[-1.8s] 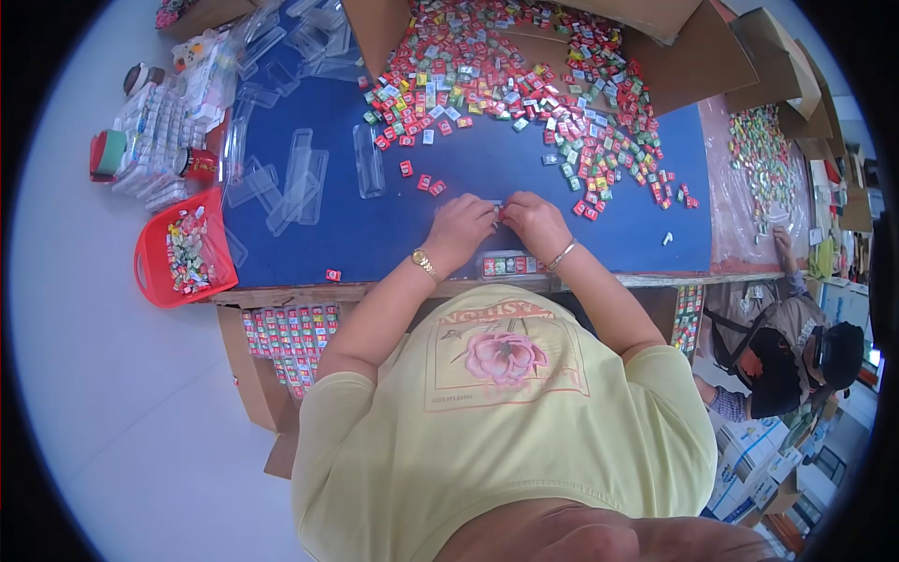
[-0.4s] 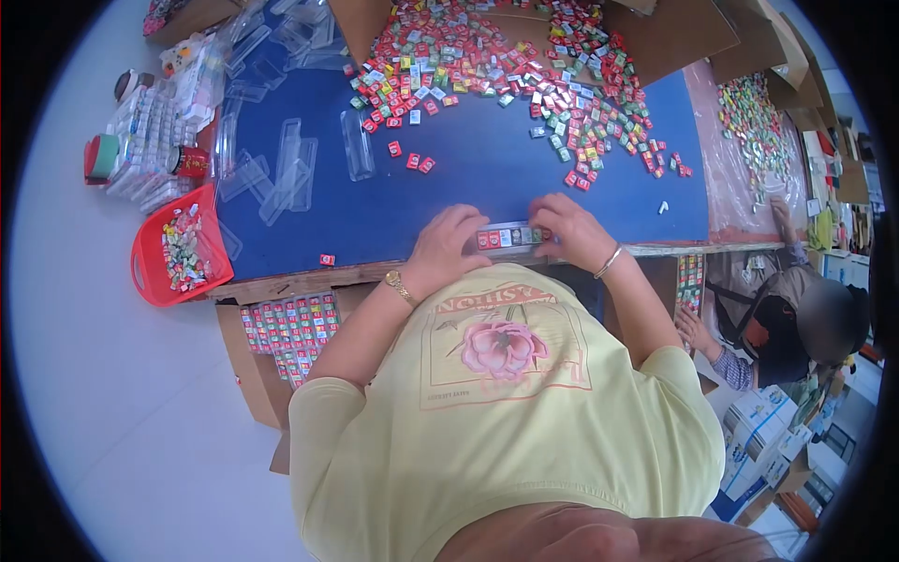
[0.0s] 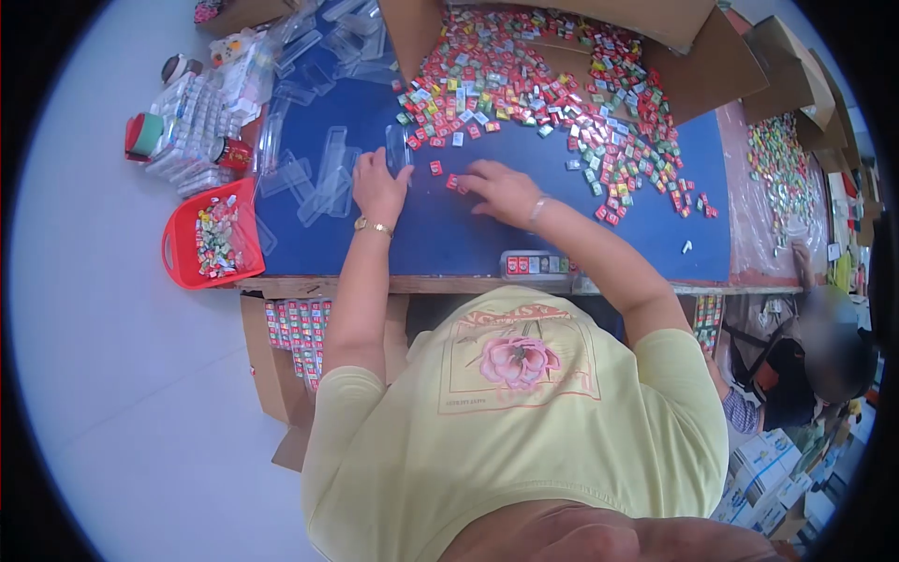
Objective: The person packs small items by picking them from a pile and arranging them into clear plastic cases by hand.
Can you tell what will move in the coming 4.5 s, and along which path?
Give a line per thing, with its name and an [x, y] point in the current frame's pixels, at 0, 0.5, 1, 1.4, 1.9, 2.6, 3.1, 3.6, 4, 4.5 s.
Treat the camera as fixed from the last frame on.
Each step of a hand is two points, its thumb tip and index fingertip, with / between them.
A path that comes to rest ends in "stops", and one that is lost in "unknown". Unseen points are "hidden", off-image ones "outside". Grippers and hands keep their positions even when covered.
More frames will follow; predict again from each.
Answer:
clear plastic case: [398, 152] [434, 183] [499, 203] stops
small red packet: [465, 185] [528, 246] stops
left hand: [402, 169]/[387, 154] [428, 203]/[424, 182] [480, 185]/[482, 169] [480, 174]/[479, 160] [484, 169]/[482, 158] [452, 173]/[456, 159] [474, 199]/[473, 176] [477, 200]/[478, 183] [472, 190]/[476, 168] [477, 185]/[481, 164]
right hand: [478, 203]/[470, 188] [508, 118]/[503, 98] [531, 155]/[523, 137] [514, 171]/[514, 159] [519, 152]/[518, 142] [534, 188]/[529, 174] [520, 185]/[514, 169] [502, 191]/[492, 177] [522, 185]/[517, 167] [512, 175]/[510, 159]

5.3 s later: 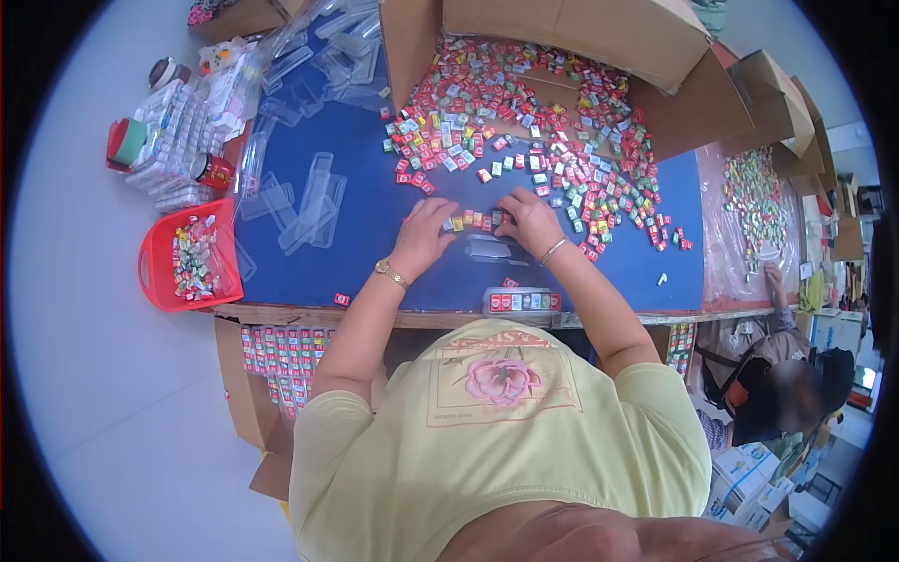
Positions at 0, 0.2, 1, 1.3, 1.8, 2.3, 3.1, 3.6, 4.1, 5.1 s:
clear plastic case: [497, 249] [497, 249] [497, 249] [497, 249] [497, 249] [497, 249] [497, 249] [497, 249] [516, 252] [508, 242]
small orange packet: [478, 219] [476, 220] hidden hidden hidden [469, 220] [476, 220] [502, 236] [514, 254] [507, 240]
left hand: [450, 233]/[455, 208] [460, 231]/[466, 208] [467, 228]/[470, 210] [457, 227]/[458, 209] [466, 231]/[470, 208] [444, 233]/[446, 208] [449, 233]/[454, 210] [479, 245]/[483, 230] [488, 260]/[492, 250] [427, 243]/[427, 240]
right hand: [501, 229]/[500, 207] [498, 228]/[492, 208] [496, 194]/[485, 181] [479, 220]/[470, 206] [496, 226]/[488, 212] [509, 224]/[497, 200] [496, 227]/[482, 202] [516, 244]/[506, 229] [533, 260]/[533, 247] [522, 249]/[524, 233]

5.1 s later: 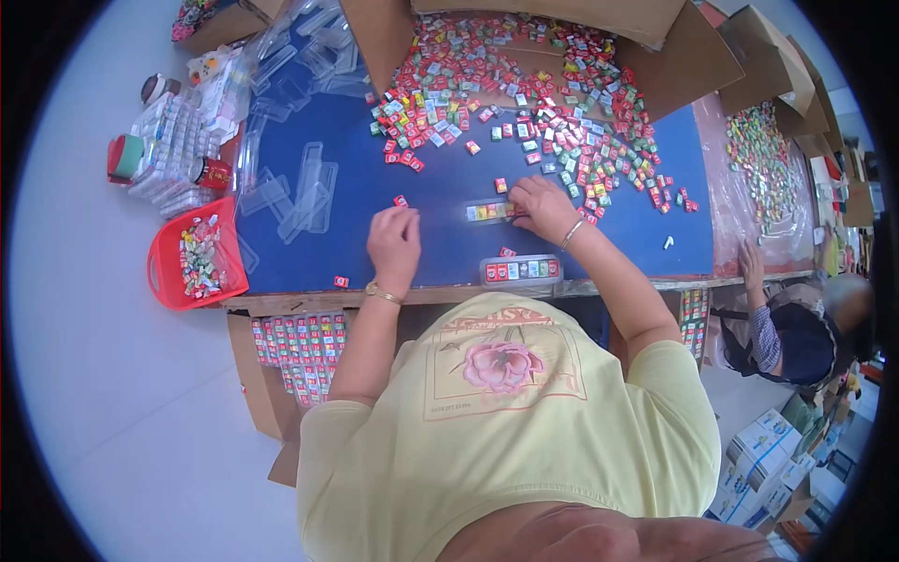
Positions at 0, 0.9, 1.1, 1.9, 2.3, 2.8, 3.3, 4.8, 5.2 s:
clear plastic case: [500, 211] [522, 270] stops
clear plastic case: [302, 212] [302, 212] [304, 212] [450, 228] [465, 221] stops
small orange packet: [500, 209] [524, 270] stops
left hand: [418, 219]/[417, 215] [405, 231]/[397, 209] [324, 216]/[314, 198] [465, 212]/[466, 193] [427, 171]/[422, 159] [448, 170]/[449, 153] [445, 181]/[445, 172] [420, 197]/[411, 199] [432, 199]/[420, 177]
right hand: [516, 218]/[516, 201] [552, 248]/[554, 234] [528, 234]/[519, 226] [493, 154]/[495, 147] [479, 171]/[471, 160] [482, 159]/[472, 148] [467, 169]/[461, 162] [456, 186]/[445, 172] [492, 182]/[483, 169]

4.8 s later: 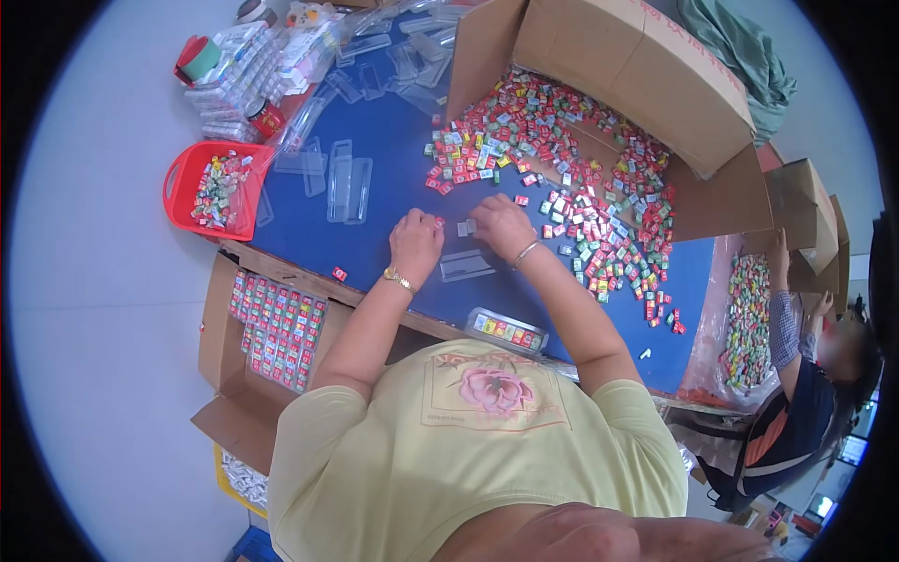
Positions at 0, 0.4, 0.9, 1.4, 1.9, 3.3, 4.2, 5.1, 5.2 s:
clear plastic case: [471, 264] [471, 264] [471, 264] [471, 264] [471, 264] [475, 270] [459, 270] [501, 324] [501, 323]
empty clear plastic case: [339, 180] [339, 180] [339, 180] [339, 180] [339, 180] [339, 180] [339, 180] [356, 182] [356, 187]
left hand: [444, 230]/[435, 228] [454, 236]/[452, 212] [456, 238]/[459, 219] [442, 240]/[446, 221] [441, 242]/[445, 219] [451, 293]/[455, 279] [391, 255]/[394, 247] [350, 203]/[342, 188] [349, 206]/[338, 188]
right hand: [479, 234]/[475, 217] [511, 243]/[509, 228] [503, 231]/[506, 222] [487, 227]/[484, 210] [518, 232]/[514, 212] [502, 271]/[494, 258] [479, 276]/[476, 264] [516, 353]/[519, 333] [516, 356]/[520, 330]

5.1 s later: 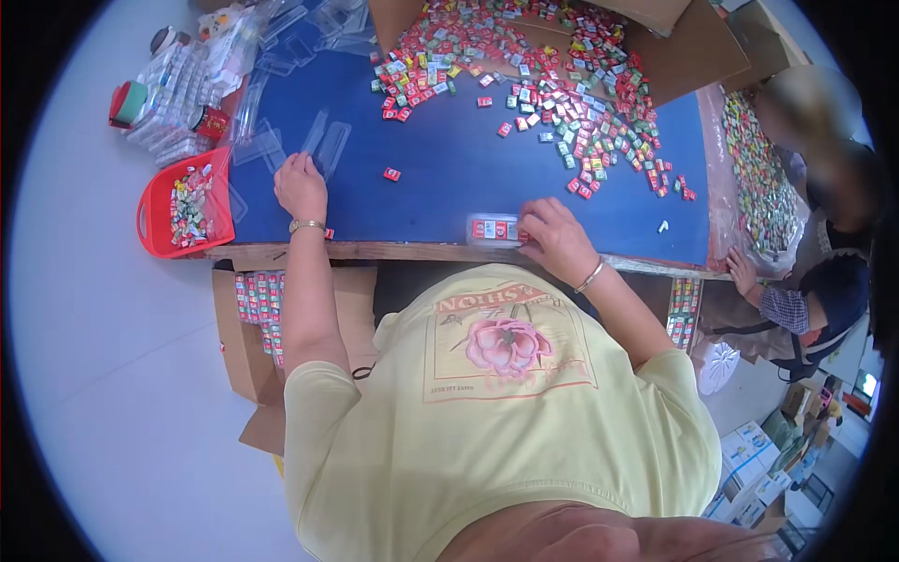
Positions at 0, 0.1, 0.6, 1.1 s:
clear plastic case: [503, 229] [502, 228] [508, 225] [507, 210]
left hand: [314, 163]/[302, 153] [314, 165]/[298, 154] [483, 251]/[496, 208] [480, 232]/[493, 196]
right hand: [526, 251]/[523, 228] [528, 254]/[522, 224] [530, 252]/[515, 207] [531, 238]/[515, 199]

